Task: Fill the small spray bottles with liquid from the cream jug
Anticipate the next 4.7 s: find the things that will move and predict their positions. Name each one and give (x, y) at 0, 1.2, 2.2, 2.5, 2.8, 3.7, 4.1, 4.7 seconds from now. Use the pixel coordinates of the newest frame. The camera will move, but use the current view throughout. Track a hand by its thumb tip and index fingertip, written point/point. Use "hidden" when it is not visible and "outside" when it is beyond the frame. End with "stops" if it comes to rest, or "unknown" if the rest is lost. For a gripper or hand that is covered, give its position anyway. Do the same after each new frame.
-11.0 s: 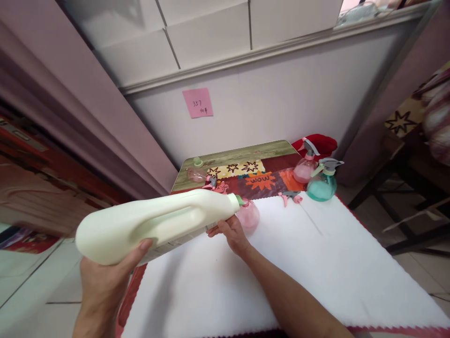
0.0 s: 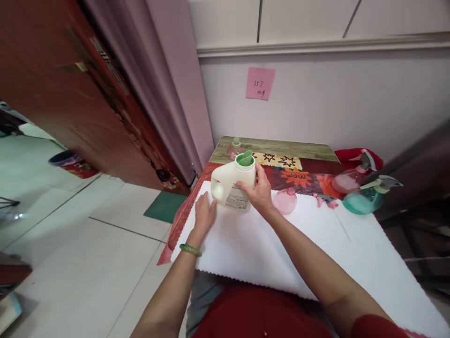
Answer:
cream jug with green spout: (233, 185) (230, 178) (208, 184) (209, 185) stops
pink translucent bottle: (285, 202) (285, 202) (285, 202) (285, 202) (285, 202) (282, 202) (274, 209) (270, 209)
pink and grey spray head with tube: (326, 200) (333, 191) (355, 175) (370, 159) (351, 158) (311, 175) (303, 182) (299, 184)
left hand: (216, 201)/(210, 193) (216, 173)/(211, 159) (201, 192)/(192, 193) (209, 199)/(190, 191) (253, 219)/(245, 200) (290, 215)/(276, 195) (266, 207)/(273, 205) (255, 200)/(275, 204)
right hand: (238, 181)/(253, 160) (326, 194)/(326, 193) (345, 182)/(347, 189) (349, 161)/(353, 159) (331, 164)/(333, 160) (293, 182)/(289, 177) (289, 186)/(284, 183) (289, 188)/(283, 184)

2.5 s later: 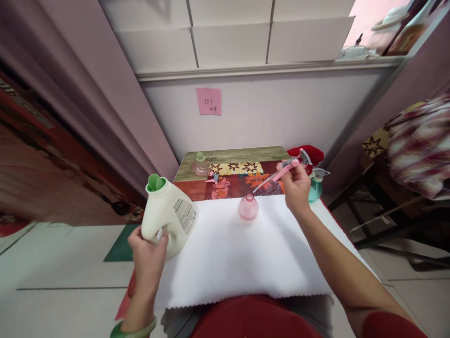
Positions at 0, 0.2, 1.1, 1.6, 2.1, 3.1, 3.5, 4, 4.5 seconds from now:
pink translucent bottle: (248, 207) (248, 207) (245, 212) (239, 221) stops
pink and grey spray head with tube: (286, 168) (272, 170) (252, 188) (247, 195) (243, 199) (247, 197) (248, 199) stops
left hand: (167, 231)/(145, 227) (216, 239)/(205, 222) (253, 224)/(240, 207) (230, 222)/(239, 216) (221, 217)/(241, 215) stops
right hand: (280, 169)/(284, 165) (268, 174)/(271, 169) (245, 194)/(244, 189) (242, 199)/(241, 195) (242, 201)/(240, 197) (245, 201)/(243, 198) (247, 202)/(245, 200) stops

